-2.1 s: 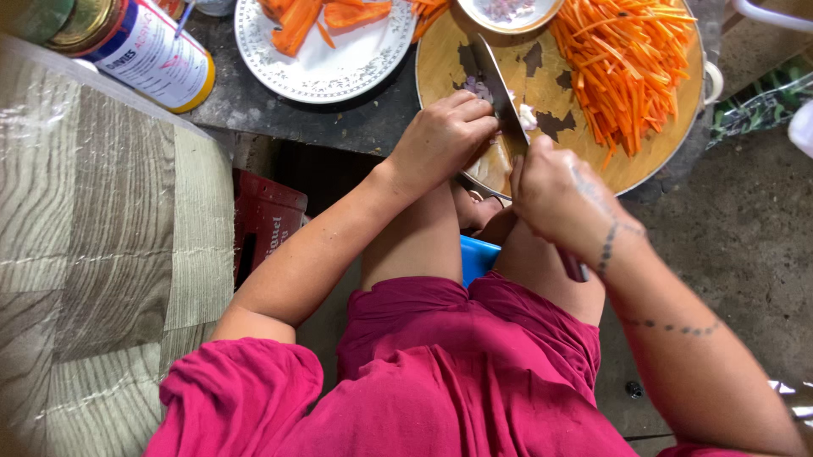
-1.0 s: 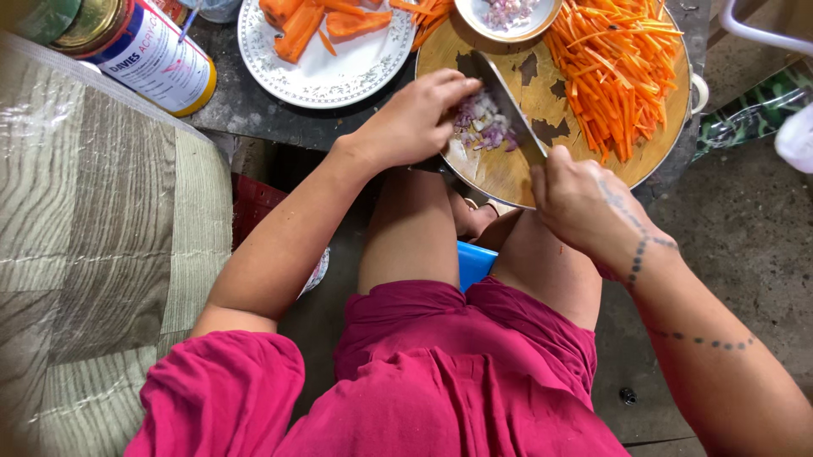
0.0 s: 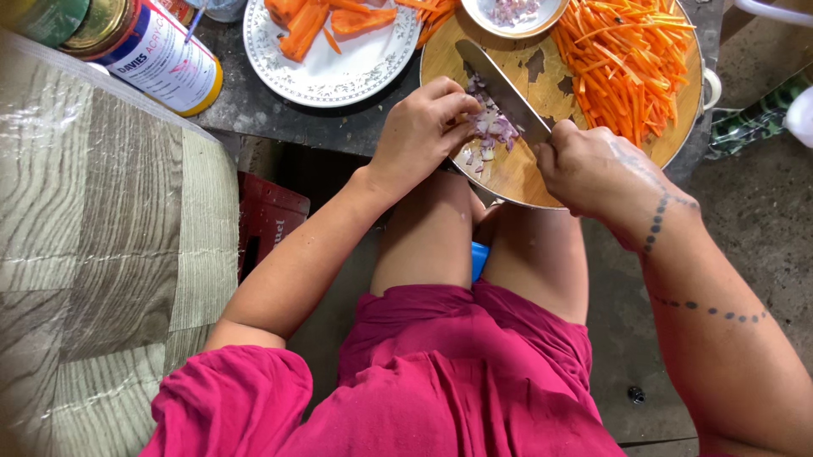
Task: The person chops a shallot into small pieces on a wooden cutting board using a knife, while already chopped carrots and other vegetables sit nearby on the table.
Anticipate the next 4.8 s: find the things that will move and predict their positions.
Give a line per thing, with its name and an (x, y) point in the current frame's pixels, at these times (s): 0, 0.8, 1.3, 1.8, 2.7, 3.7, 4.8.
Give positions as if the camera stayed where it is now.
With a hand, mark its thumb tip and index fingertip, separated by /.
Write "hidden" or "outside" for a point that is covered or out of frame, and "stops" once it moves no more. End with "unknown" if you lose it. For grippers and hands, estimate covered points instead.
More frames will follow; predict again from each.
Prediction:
steel kitchen knife: (528, 124) (538, 139) (538, 139) (534, 142) (641, 201) (581, 176) (516, 145)
left hand: (477, 128)/(480, 106) (480, 126)/(483, 116) (483, 170)/(484, 110) (472, 140)/(474, 129) (496, 134)/(500, 94) (487, 158)/(454, 61) (495, 150)/(486, 118)
right hand: (541, 145)/(563, 169) (483, 244)/(474, 225) (480, 227)/(475, 214) (549, 188)/(566, 160) (684, 257)/(698, 230) (605, 230)/(620, 211) (518, 180)/(545, 191)

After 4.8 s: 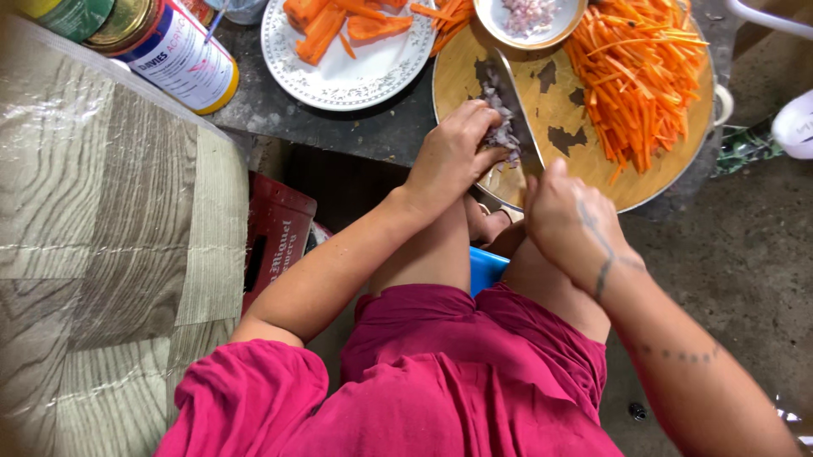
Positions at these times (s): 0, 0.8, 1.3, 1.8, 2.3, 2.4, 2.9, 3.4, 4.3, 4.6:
steel kitchen knife: (527, 146) (539, 135) (529, 133) (526, 140) (551, 143) (547, 151) (553, 150) (549, 137) (533, 124) (548, 140)
left hand: (506, 151)/(498, 119) (489, 148)/(497, 130) (501, 135)/(496, 133) (495, 129)/(499, 124) (522, 174)/(491, 105) (527, 181)/(500, 74) (534, 168)/(493, 56) (529, 160)/(486, 59) (528, 161)/(485, 59) (526, 153)/(484, 53)
right hand: (529, 181)/(555, 192) (545, 166)/(573, 188) (532, 166)/(558, 180) (522, 166)/(548, 175) (567, 174)/(595, 192) (547, 178)/(574, 190) (562, 183)/(591, 198) (553, 165)/(586, 169) (535, 156)/(563, 161) (551, 170)/(581, 178)

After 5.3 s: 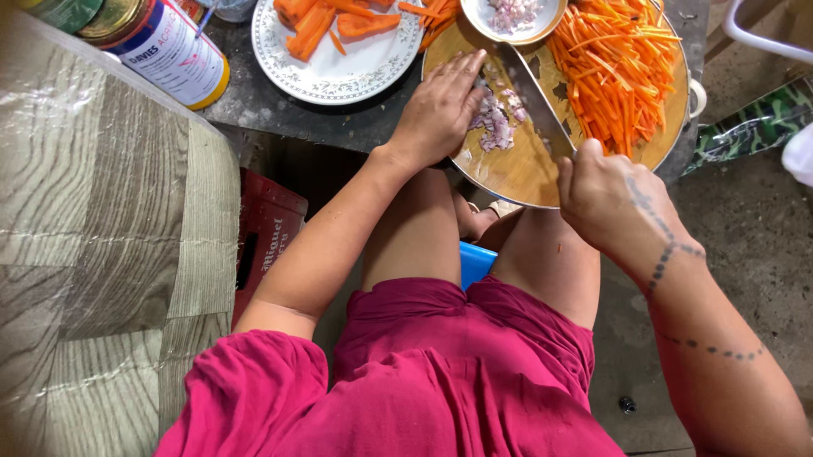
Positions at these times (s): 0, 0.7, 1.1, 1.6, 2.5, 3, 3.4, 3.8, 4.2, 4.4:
steel kitchen knife: (551, 131) (525, 150) (526, 144) (521, 149) (521, 135) (513, 145) (513, 142) (517, 136) (506, 137) (514, 126)
chopped purple shallot pile: (494, 119) (511, 131) (512, 137) (509, 131) (507, 125) (510, 120) (515, 120) (509, 119) (510, 117) (503, 117)
left hand: (480, 92)/(477, 51) (488, 139)/(491, 84) (484, 141)/(491, 81) (493, 140)/(497, 117) (489, 133)/(483, 128) (496, 142)/(495, 129) (492, 134)/(492, 127) (488, 123)/(487, 114) (487, 119)/(483, 112) (483, 117)/(481, 109)
right hand: (560, 165)/(589, 174) (525, 176)/(548, 192) (527, 174)/(547, 186) (523, 176)/(547, 189) (529, 161)/(551, 170) (514, 173)/(535, 181) (514, 170)/(538, 180) (517, 165)/(539, 179) (507, 162)/(527, 174) (518, 153)/(541, 165)

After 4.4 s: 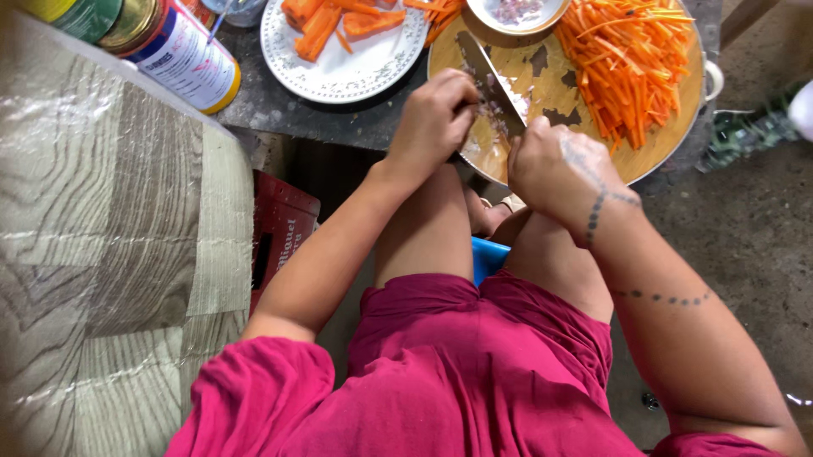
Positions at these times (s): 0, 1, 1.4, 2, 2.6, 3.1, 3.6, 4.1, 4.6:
steel kitchen knife: (511, 117) (528, 110) (523, 110) (516, 130) (570, 127) (555, 126) (539, 128) (529, 128) (532, 126)
chopped purple shallot pile: (497, 107) (506, 105) (507, 109) (513, 108) (507, 100) (518, 109) (518, 121) stops
left hand: (479, 108)/(476, 100) (480, 109)/(497, 82) (491, 111)/(489, 111) (494, 112)/(496, 106) (478, 98)/(483, 49) (509, 110)/(518, 93) (513, 114)/(512, 106) (508, 135)/(504, 109) (509, 139)/(504, 119)
right hand: (515, 143)/(539, 155) (531, 134)/(555, 149) (527, 138)/(551, 150) (518, 154)/(537, 164) (584, 155)/(609, 170) (561, 152)/(587, 170) (541, 157)/(562, 182) (532, 152)/(556, 158) (534, 150)/(558, 164)

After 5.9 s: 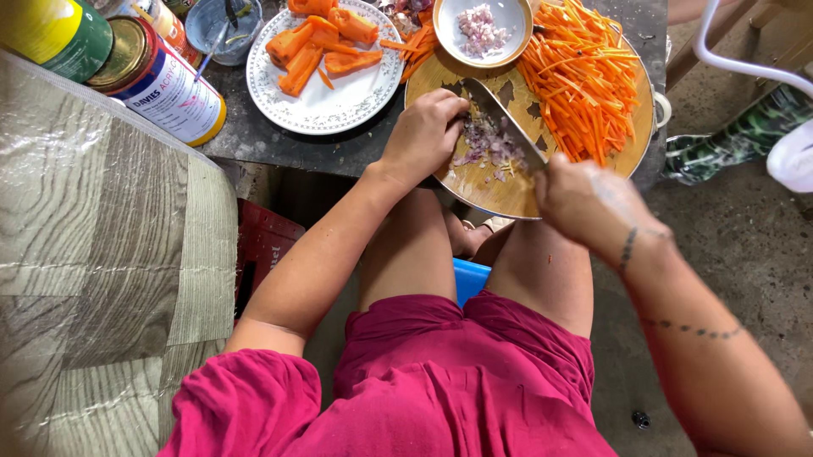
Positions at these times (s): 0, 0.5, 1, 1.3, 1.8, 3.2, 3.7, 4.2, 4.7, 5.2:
steel kitchen knife: (528, 152) (533, 146) (538, 149) (542, 139) (551, 167) (610, 209) (525, 210) (531, 209) (542, 223) (561, 188)
left hand: (461, 120)/(465, 106) (468, 130)/(484, 112) (488, 127)/(491, 109) (533, 179)/(537, 126) (519, 151)/(507, 91) (493, 122)/(496, 96) (432, 72)/(492, 102) (485, 126)/(500, 121) (493, 98)/(494, 80) (446, 134)/(443, 101)
right hand: (535, 177)/(558, 184) (539, 161)/(567, 164) (548, 166)/(566, 189) (564, 142)/(550, 174) (582, 167)/(567, 203) (634, 256)/(652, 244) (535, 244)/(538, 236) (554, 254)/(556, 249) (556, 267)/(562, 255) (582, 226)/(585, 226)

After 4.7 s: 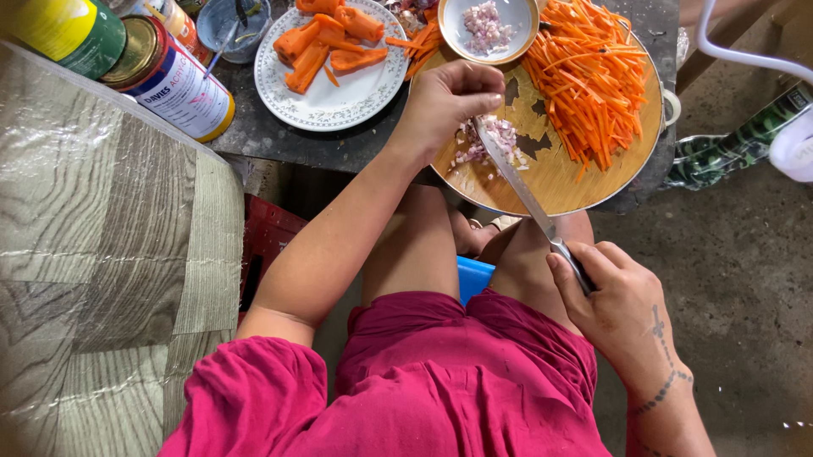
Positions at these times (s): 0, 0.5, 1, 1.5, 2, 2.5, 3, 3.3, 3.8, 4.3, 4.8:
steel kitchen knife: (540, 217) (561, 183) (548, 189) (534, 169) (518, 182) (503, 165) (497, 160) (501, 158) (493, 162) (513, 167) (517, 166)
chopped purple shallot pile: (490, 141) (490, 141) (490, 141) (478, 142) (460, 137) (454, 142) (460, 150) (461, 146) (469, 141) (476, 139) (473, 134)
left hand: (494, 92)/(494, 74) (446, 129)/(444, 96) (462, 104)/(469, 81) (474, 145)/(482, 119) (498, 165)/(479, 115) (484, 160)/(475, 117) (478, 157)/(468, 135) (480, 148)/(474, 138) (472, 140)/(474, 137) (465, 129)/(483, 114) (473, 137)/(479, 132)
right hand: (554, 261)/(560, 249) (580, 221)/(584, 221) (563, 223)/(570, 233) (550, 180)/(563, 185) (521, 206)/(547, 214) (503, 191)/(526, 195) (498, 177)/(522, 187) (510, 180)/(529, 187) (500, 184)/(515, 191) (515, 182)/(541, 194) (518, 185)/(540, 195)

